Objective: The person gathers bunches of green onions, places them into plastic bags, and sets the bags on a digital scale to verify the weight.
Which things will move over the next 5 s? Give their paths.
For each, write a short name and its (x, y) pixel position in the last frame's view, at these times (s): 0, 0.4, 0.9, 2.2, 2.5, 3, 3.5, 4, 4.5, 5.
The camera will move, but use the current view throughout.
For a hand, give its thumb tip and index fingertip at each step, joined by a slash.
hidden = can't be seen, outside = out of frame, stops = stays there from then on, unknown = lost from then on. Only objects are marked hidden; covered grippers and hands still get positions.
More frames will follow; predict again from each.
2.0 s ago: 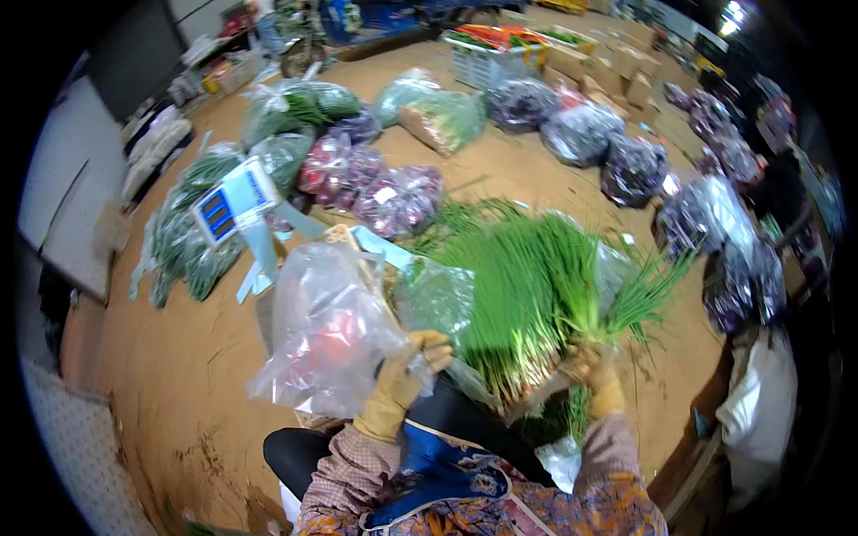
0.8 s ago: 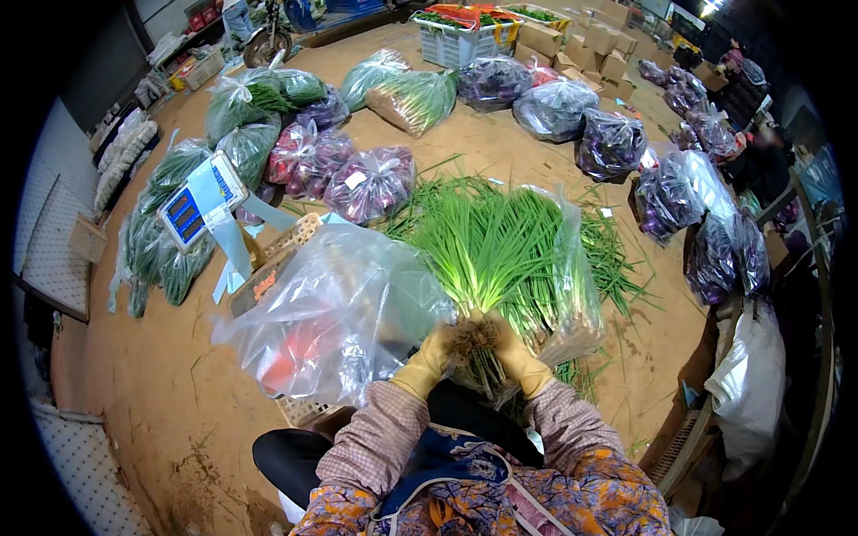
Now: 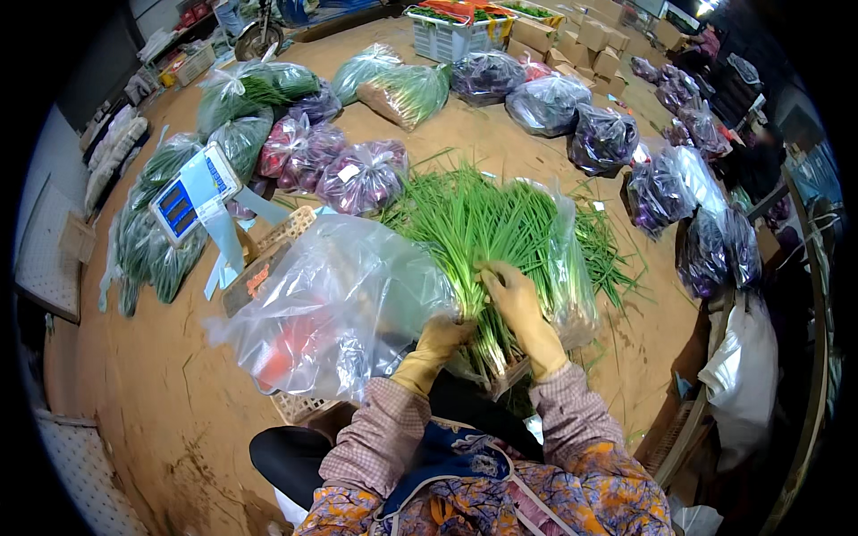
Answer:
clear plastic bag: (332, 308) (333, 308) (334, 305) (306, 318) (312, 315) (310, 316) (311, 316) (311, 317) (347, 304) (313, 242)
bunch of green onions: (463, 268) (462, 266) (468, 264) (422, 251) (438, 253) (438, 255) (440, 255) (438, 256) (491, 269) (496, 253)
left hand: (474, 323)/(467, 326) (474, 322)/(468, 322) (470, 312)/(471, 313) (423, 297)/(436, 297) (436, 301)/(448, 302) (438, 304)/(448, 306) (439, 305)/(451, 307) (440, 306)/(451, 307) (484, 337)/(473, 328) (262, 224)/(269, 196)
right hand: (485, 273)/(487, 268) (483, 266)/(486, 269) (468, 299)/(466, 294) (446, 288)/(448, 285) (539, 320)/(541, 306) (479, 247)/(484, 225) (476, 247)/(479, 232) (482, 248)/(487, 243) (478, 302)/(472, 301) (492, 265)/(477, 254)

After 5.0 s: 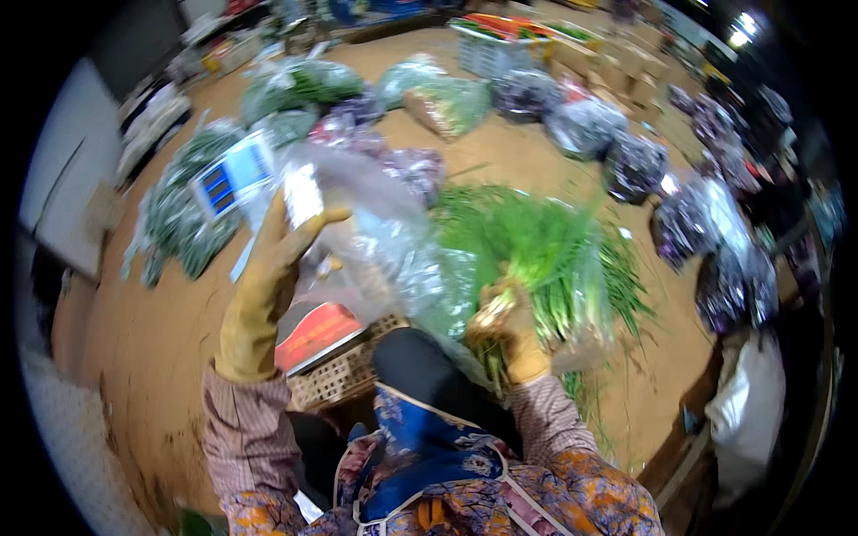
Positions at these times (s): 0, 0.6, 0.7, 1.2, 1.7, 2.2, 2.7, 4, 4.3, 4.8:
clear plastic bag: (355, 234) (217, 301) (227, 301) (269, 306) stops
bunch of green onions: (526, 268) (290, 300) (291, 292) (299, 292) stops
bunch of green onions: hidden hidden hidden hidden (506, 322) (534, 308) (538, 298) (572, 280) (569, 264) (538, 241)
left hand: (321, 207)/(327, 184) (112, 303)/(109, 281) (124, 319)/(120, 299) (153, 349)/(136, 336) (506, 381)/(494, 373) (515, 377)/(499, 379) (535, 333)/(532, 327) (518, 338)/(518, 316) (471, 315)/(466, 291) (495, 272)/(506, 232)
right hand: (520, 278)/(508, 266) (329, 282)/(321, 262) (329, 279)/(322, 260) (515, 316)/(530, 293) (504, 372)/(529, 343) (566, 333)/(562, 332) (530, 334)/(539, 326) (520, 315)/(514, 299) (541, 291)/(532, 275) (522, 316)/(498, 297)

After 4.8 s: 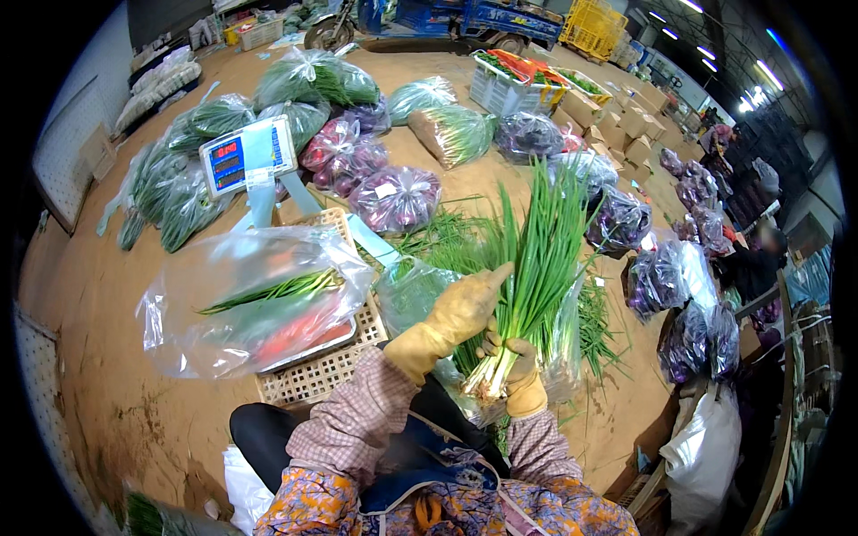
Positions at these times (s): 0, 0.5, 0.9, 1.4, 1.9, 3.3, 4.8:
clear plastic bag: (252, 300) (252, 300) (252, 300) (269, 298) (239, 315) (275, 328) (275, 328)
bunch of green onions: (534, 275) (543, 299) (557, 273) (198, 286) (266, 296) (257, 297) (257, 297)
left hand: (496, 298)/(511, 263) (463, 314)/(458, 311) (269, 361)/(217, 338) (159, 349)/(159, 336) (167, 358)/(147, 343) (319, 443)/(312, 442) (329, 453)/(323, 451)
right hand: (513, 341)/(492, 321) (524, 325)/(515, 314) (530, 280)/(520, 268) (272, 303)/(258, 277) (322, 236)/(302, 250) (403, 292)/(397, 290) (260, 482)/(249, 476)

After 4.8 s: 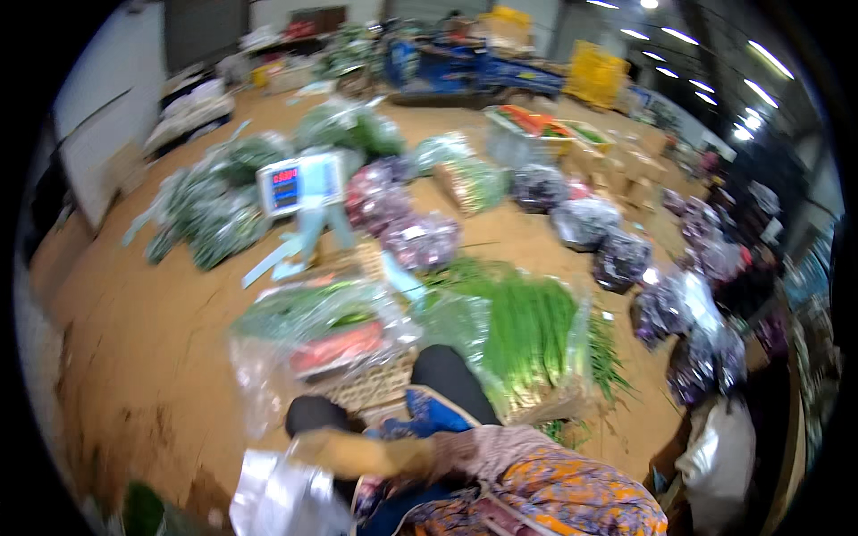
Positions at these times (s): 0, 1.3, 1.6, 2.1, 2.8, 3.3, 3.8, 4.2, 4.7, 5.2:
translucent white plastic bag: (284, 496) (530, 394) (537, 380) (542, 370) (390, 360) (266, 527) hidden hidden hidden hidden
left hand: (355, 466)/(348, 465) (456, 369)/(433, 321) (481, 358)/(467, 322) (484, 334)/(468, 321) (231, 460)/(210, 449) outside (374, 377)/(370, 355) (514, 385)/(511, 388) (532, 382)/(518, 374) (518, 403)/(498, 387)
right hand: (306, 456)/(294, 452) (443, 378)/(449, 368) (447, 362)/(451, 350) (457, 324)/(458, 310) (502, 312)/(500, 295) (520, 400)/(534, 385) (500, 419)/(515, 397) (555, 381)/(549, 385) (531, 386)/(529, 387) (535, 394)/(546, 386)

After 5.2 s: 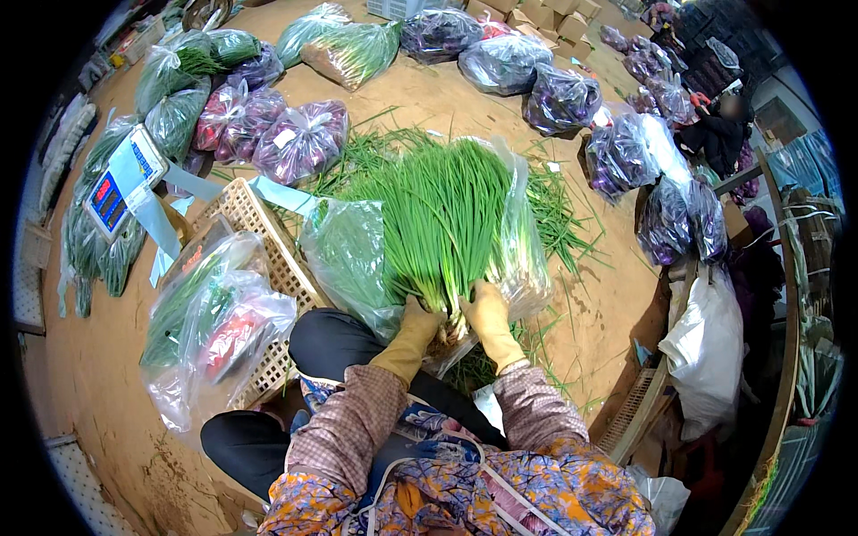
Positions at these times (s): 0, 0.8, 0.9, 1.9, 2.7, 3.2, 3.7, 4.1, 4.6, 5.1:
bunch of green onions: (442, 261) (426, 265) (421, 265) (400, 273) (404, 256) (425, 226) (457, 243) (433, 242) (443, 246) (448, 243)
left hand: (444, 316)/(417, 298) (449, 308)/(435, 293) (444, 306)/(433, 293) (401, 283)/(385, 280) (440, 295)/(446, 292) (445, 304)/(420, 280) (450, 300)/(454, 300) (449, 312)/(446, 302) (456, 310)/(457, 296) (450, 290)/(454, 285)
right hand: (462, 300)/(475, 285) (438, 291)/(439, 290) (431, 293)/(433, 291) (472, 283)/(473, 288) (434, 256)/(435, 260) (445, 288)/(448, 270) (450, 315)/(450, 285) (433, 296)/(452, 293) (457, 290)/(457, 294) (550, 257)/(540, 254)

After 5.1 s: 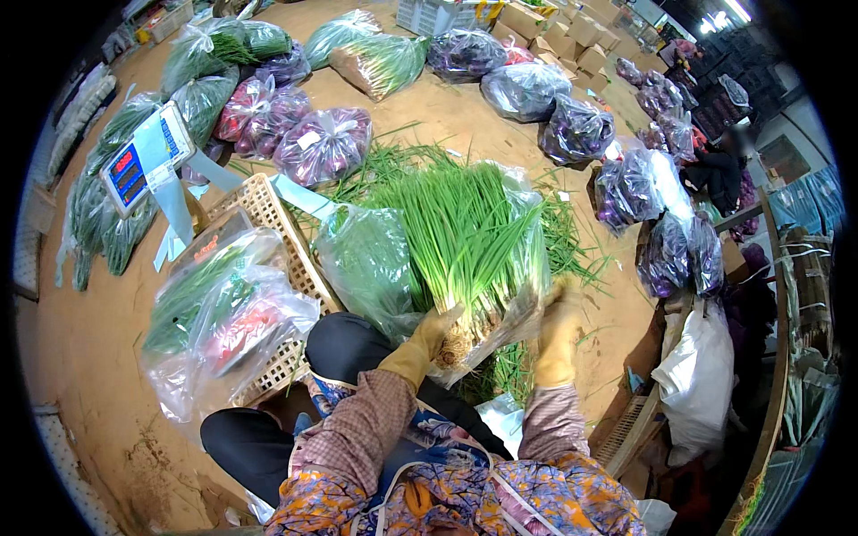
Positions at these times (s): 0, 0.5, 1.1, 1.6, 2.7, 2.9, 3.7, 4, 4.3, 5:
bunch of green onions: (463, 261) (445, 262) (448, 247) (445, 255) (444, 260) (450, 261) (448, 253) (447, 252) (446, 253) (439, 260)
left hand: (463, 306)/(465, 302) (456, 316)/(455, 302) (460, 312)/(446, 294) (451, 307)/(450, 298) (453, 309)/(450, 297) (457, 315)/(454, 299) (459, 316)/(451, 300) (459, 318)/(448, 298) (457, 317)/(448, 297) (445, 302)/(436, 295)
right hand: (558, 281)/(549, 278) (459, 289)/(462, 300) (467, 293)/(477, 289) (453, 296)/(460, 301) (476, 274)/(468, 282) (550, 265)/(537, 263) (446, 272)/(458, 267) (440, 277)/(444, 278) (439, 273)/(441, 271) (565, 270)/(553, 265)

